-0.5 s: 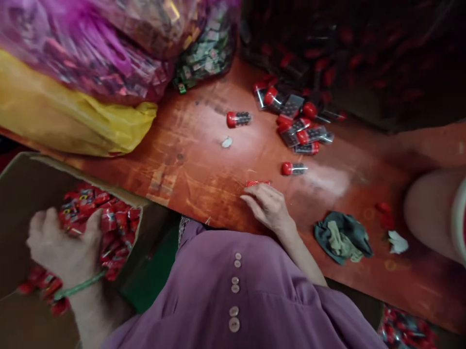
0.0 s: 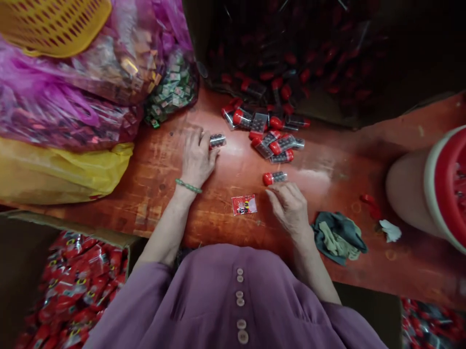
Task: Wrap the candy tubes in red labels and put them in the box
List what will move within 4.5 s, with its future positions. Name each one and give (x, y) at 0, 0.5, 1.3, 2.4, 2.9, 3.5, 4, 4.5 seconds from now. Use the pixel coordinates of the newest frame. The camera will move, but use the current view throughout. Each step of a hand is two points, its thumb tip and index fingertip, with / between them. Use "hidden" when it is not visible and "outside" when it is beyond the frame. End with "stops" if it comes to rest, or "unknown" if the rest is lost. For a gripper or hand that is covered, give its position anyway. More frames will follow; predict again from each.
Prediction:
red-capped candy tube: (215, 142) (250, 174) (248, 169) (270, 224) (268, 228) (260, 222) (261, 221) (248, 218)
red label sleeve: (244, 205) (244, 205) (245, 202) (250, 211) (250, 219) (248, 218) (248, 216) (224, 207)
left hand: (220, 149)/(213, 136) (257, 186)/(250, 161) (247, 207)/(245, 209) (253, 218)/(251, 215) (252, 227)/(253, 225) (247, 223)/(252, 221) (248, 229)/(250, 214) (239, 216)/(238, 221)
right hand: (267, 191)/(265, 191) (269, 191)/(265, 188) (251, 175)/(245, 165) (272, 217)/(260, 209) (265, 220)/(253, 213) (257, 220)/(249, 212) (259, 219)/(256, 211) (242, 222)/(239, 207)

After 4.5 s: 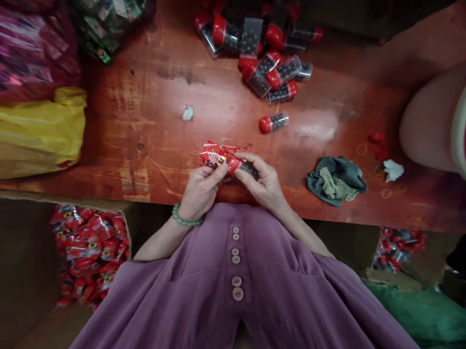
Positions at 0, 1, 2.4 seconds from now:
red-capped candy tube: (242, 169) (232, 158) (235, 170)
red label sleeve: (213, 157) (209, 145) (218, 148)
left hand: (231, 164)/(231, 171) (224, 150)/(222, 153) (230, 158)/(229, 155)
right hand: (235, 172)/(231, 157) (222, 168)/(227, 145) (231, 177)/(234, 159)

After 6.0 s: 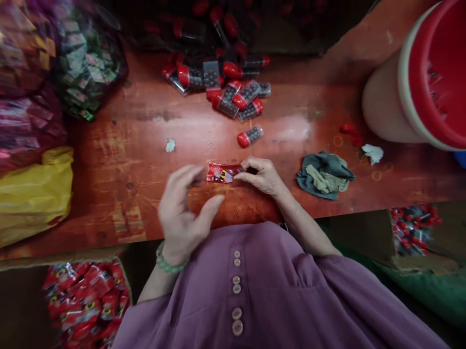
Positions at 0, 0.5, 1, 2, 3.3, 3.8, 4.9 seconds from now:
red-capped candy tube: (250, 137) (250, 137) (250, 137) (250, 135) (241, 179) stops
red label sleeve: (224, 173) (237, 167) (234, 164) (225, 164) (223, 185) stops
left hand: (226, 188)/(210, 161) (232, 167)/(230, 168) (226, 173)/(222, 166) (235, 176)/(225, 179) (232, 188)/(233, 184) (236, 183)/(238, 185) (234, 187)/(234, 187)
right hand: (233, 176)/(245, 177) (240, 179)/(240, 174) (243, 163)/(244, 172) (250, 141)/(243, 131) (239, 184)/(228, 183) (238, 185)/(231, 183) (238, 189)/(227, 179)

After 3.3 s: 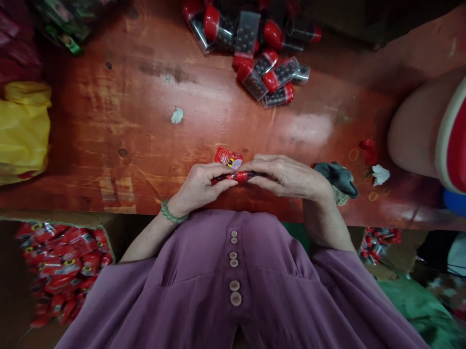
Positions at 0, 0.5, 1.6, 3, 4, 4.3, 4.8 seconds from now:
red-capped candy tube: (251, 175) (249, 175) (250, 178) (229, 156) (228, 152) (228, 153) (223, 155)
red label sleeve: (230, 177) (231, 176) (227, 176) (194, 138) (201, 133) (200, 135) (199, 136)
left hand: (237, 182)/(239, 178) (244, 179)/(244, 180) (241, 182)/(239, 181) (217, 145)/(220, 140) (212, 140)/(215, 139) (216, 143)/(218, 143) (209, 145)/(219, 138)
right hand: (247, 180)/(234, 176) (246, 181)/(237, 177) (245, 185)/(234, 171) (230, 163)/(221, 147) (226, 160)/(223, 150) (228, 162)/(221, 152) (223, 164)/(225, 150)

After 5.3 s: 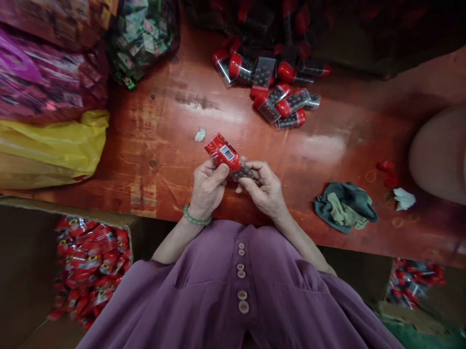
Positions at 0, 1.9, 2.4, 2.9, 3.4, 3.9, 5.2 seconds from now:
red-capped candy tube: (293, 102) (293, 102) (293, 102) (292, 101) (288, 174) (271, 209) (255, 193)
red label sleeve: hidden (238, 172) (246, 174) (243, 174) (245, 175) (246, 195) (243, 190)
left hand: (230, 162)/(233, 159) (125, 229)/(94, 219) (239, 178)/(245, 176) (242, 178)/(241, 179) (243, 182)/(242, 182) (240, 200)/(241, 200) (246, 204)/(244, 182)
right hand: (237, 180)/(239, 170) (248, 182)/(241, 175) (256, 175)/(249, 174) (282, 105)/(278, 100) (281, 175)/(276, 159) (266, 200)/(256, 190) (253, 185)/(246, 182)

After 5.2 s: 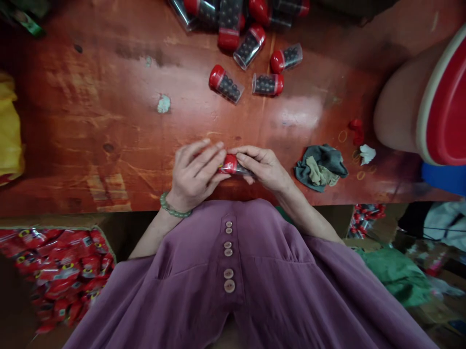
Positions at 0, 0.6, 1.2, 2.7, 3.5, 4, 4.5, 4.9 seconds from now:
red-capped candy tube: (237, 166) (221, 159) (218, 151) (211, 155) (165, 200) hidden hidden hidden
red label sleeve: (224, 165) (184, 148) (184, 132) (186, 146) (146, 201) hidden hidden hidden
left hand: (230, 178)/(225, 156) (202, 149)/(200, 150) (203, 138)/(208, 143) (198, 151)/(216, 143) unknown
right hand: (234, 156)/(226, 156) (216, 170)/(211, 147) (214, 155)/(215, 146) (208, 165)/(218, 151) (179, 224)/(188, 201) outside (448, 129)/(456, 109) (442, 127)/(446, 111)

